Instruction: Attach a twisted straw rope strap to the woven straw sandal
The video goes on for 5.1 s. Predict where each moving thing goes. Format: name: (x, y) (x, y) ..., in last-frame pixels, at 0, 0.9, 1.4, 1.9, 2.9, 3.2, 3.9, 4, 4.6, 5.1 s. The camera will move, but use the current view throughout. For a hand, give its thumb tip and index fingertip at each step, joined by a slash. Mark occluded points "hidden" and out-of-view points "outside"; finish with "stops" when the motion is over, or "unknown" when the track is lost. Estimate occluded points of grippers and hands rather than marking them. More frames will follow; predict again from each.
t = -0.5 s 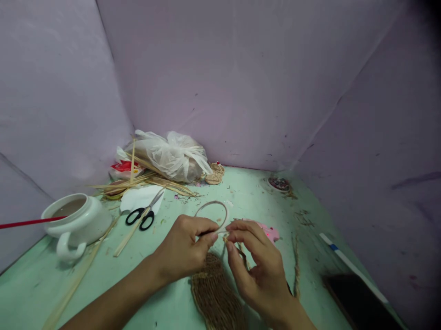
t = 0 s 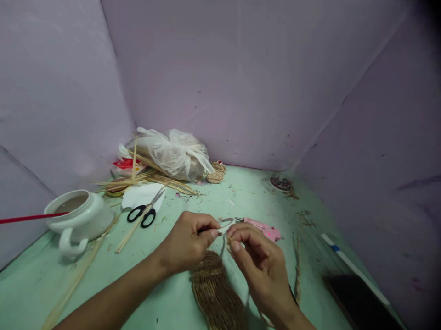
thin white tape roll: (222, 225) (159, 200) stops
long twisted straw rope: (267, 321) (262, 318) (268, 321) (273, 324) (307, 297) (307, 293) (301, 289) (301, 288) (266, 316) (276, 324)
small white piece of tape: hidden (221, 237) (224, 236) (228, 236) (228, 235) (230, 236) (228, 238) (227, 238) (225, 239) (224, 241)
left hand: (221, 235)/(222, 242) (215, 234)/(220, 246) (204, 232)/(208, 245) (226, 235)/(224, 248) (225, 230)/(224, 249) (229, 234)/(227, 249) (226, 231)/(215, 252) (221, 233)/(214, 251) (219, 241)/(226, 257) (223, 238)/(222, 251)
right hand: (234, 240)/(232, 251) (226, 237)/(226, 246) (235, 227)/(234, 235) (228, 231)/(227, 239) (228, 242)/(221, 240) (232, 235)/(230, 243) (231, 250)/(219, 237) (230, 253)/(217, 238) (227, 243)/(229, 237) (221, 248)/(227, 244)

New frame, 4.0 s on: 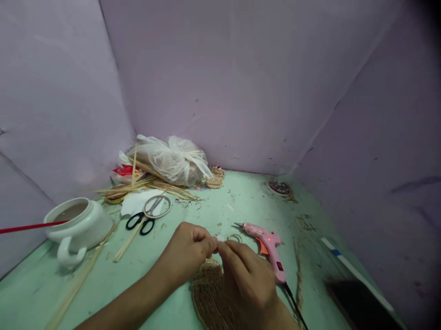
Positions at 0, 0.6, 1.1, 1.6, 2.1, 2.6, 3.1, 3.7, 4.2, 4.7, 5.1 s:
long twisted straw rope: (300, 293) (265, 323) outside outside (308, 302) (306, 303) outside (266, 328) (265, 328) (263, 324) (301, 293)
small white piece of tape: (225, 243) (223, 245) (223, 247) (225, 245) (228, 238) (231, 246) (223, 255) (221, 241) (221, 255) (220, 226) (221, 230)
left hand: (219, 239)/(213, 257) (217, 247)/(224, 263) (222, 243)/(220, 257) (222, 237)/(227, 244) (232, 244)/(225, 259) (226, 250)/(226, 263) (217, 250)/(217, 262) (218, 243)/(214, 247) (219, 254)/(221, 267) (217, 224)/(211, 235) (226, 234)/(229, 240)
right hand: (229, 259)/(215, 244) (225, 249)/(227, 242) (219, 253)/(226, 250) (227, 249)/(227, 255) (233, 245)/(227, 248) (232, 245)/(235, 259) (223, 253)/(235, 274) (222, 245)/(220, 249) (221, 257)/(223, 267) (222, 239)/(221, 247) (222, 238)/(221, 245)

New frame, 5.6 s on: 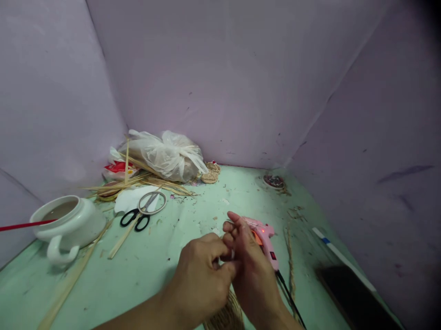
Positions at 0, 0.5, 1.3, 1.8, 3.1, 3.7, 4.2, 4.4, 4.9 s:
long twisted straw rope: (291, 284) (257, 317) (256, 322) (255, 317) (256, 308) (253, 306) (253, 306) (254, 307) (257, 307)
short twisted straw rope: (219, 258) (212, 242) (205, 242) (208, 239) (214, 237) hidden hidden hidden (196, 243)
small white piece of tape: (216, 230) (217, 236) (216, 240) (217, 235) (218, 232) (218, 234) (217, 235) (216, 239) (219, 228)
left hand: (232, 263)/(229, 274) (219, 244)/(215, 252) (214, 245)/(219, 254) (212, 240)/(212, 250) (217, 239)/(216, 247) (218, 241)/(218, 258) (218, 239)/(218, 250) (214, 241)/(217, 248) (216, 228)/(211, 238)
right hand: (244, 222)/(232, 216) (222, 237)/(218, 231) (223, 237)/(220, 244) (222, 235)/(220, 239) (221, 236)/(217, 240) (223, 240)/(217, 245) (218, 239)/(213, 245) (219, 239)/(213, 246) (226, 229)/(221, 234)

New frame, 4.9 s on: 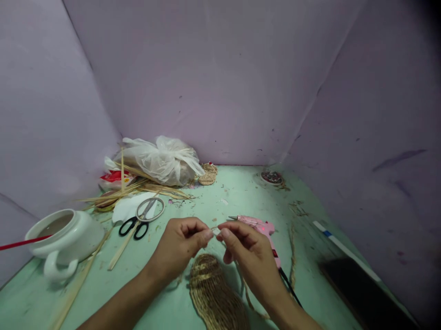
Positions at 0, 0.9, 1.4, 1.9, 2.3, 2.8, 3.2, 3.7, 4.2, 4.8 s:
long twisted straw rope: (256, 310) (254, 311) (253, 309) (253, 308) (286, 280) (288, 281) (287, 281) (288, 281) (257, 319) (255, 315)
short twisted straw rope: (193, 247) (192, 252) (200, 252) (205, 244) hidden hidden hidden hidden hidden hidden
small white piece of tape: (215, 231) (217, 235) (211, 237) (212, 236) (212, 241) (210, 245) (211, 245) (212, 241) (214, 245) (213, 240)
left hand: (212, 231)/(208, 242) (165, 251)/(171, 251) (192, 261)/(195, 264) (215, 246)/(209, 244) (212, 247)/(213, 254) (210, 255)/(211, 265) (209, 253)/(210, 261) (207, 248)/(209, 260) (207, 249)/(209, 263) (207, 247)/(209, 259)
right hand: (222, 231)/(218, 236) (232, 225)/(239, 248) (214, 242)/(214, 235) (216, 240)/(214, 242) (220, 248)/(211, 245) (225, 261)/(211, 257) (221, 252)/(210, 253) (215, 248)/(210, 247) stops

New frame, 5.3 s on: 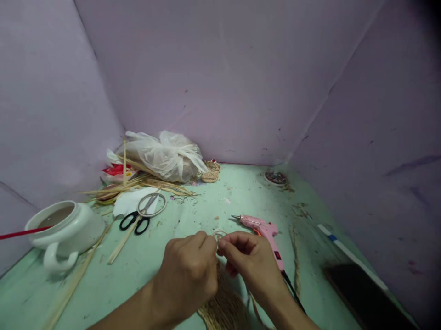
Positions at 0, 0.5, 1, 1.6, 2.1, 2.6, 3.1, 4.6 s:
long twisted straw rope: (259, 316) (263, 323) (261, 320) (260, 319) (261, 319) (296, 283) (258, 314) (296, 284)
short twisted straw rope: hidden (210, 236) (211, 238) (207, 243) (210, 245) (209, 243) (209, 242) hidden
small white piece of tape: (217, 236) (218, 233) (217, 234) (215, 240) (219, 239) (219, 239) (218, 239) (218, 246)
left hand: (209, 248)/(212, 263) (210, 240)/(214, 245) (219, 243)/(214, 240) (214, 242)/(210, 247) (219, 246)/(218, 252) (218, 248)/(219, 258) (221, 246)/(214, 239) (220, 247)/(224, 252)
right hand: (218, 242)/(219, 252) (232, 244)/(232, 250) (230, 234)/(235, 256) (218, 242)/(215, 245) (224, 243)/(222, 250) (222, 249)/(223, 254) (217, 247)/(223, 246) (222, 248)/(218, 259)

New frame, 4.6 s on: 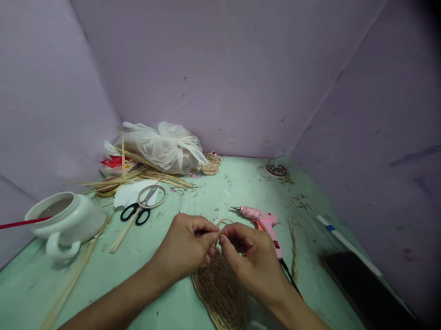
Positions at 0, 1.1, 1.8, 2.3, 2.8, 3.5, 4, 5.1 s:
small white piece of tape: (218, 235) (219, 244) (218, 244) (219, 246) (219, 245) (218, 245) (219, 247) (218, 242)
left hand: (220, 236)/(224, 240) (217, 236)/(226, 242) (216, 238)/(227, 241) (218, 238)/(228, 242) (220, 236)/(227, 241) (216, 237)/(222, 228) (217, 238)/(217, 238) (216, 234)/(214, 232)

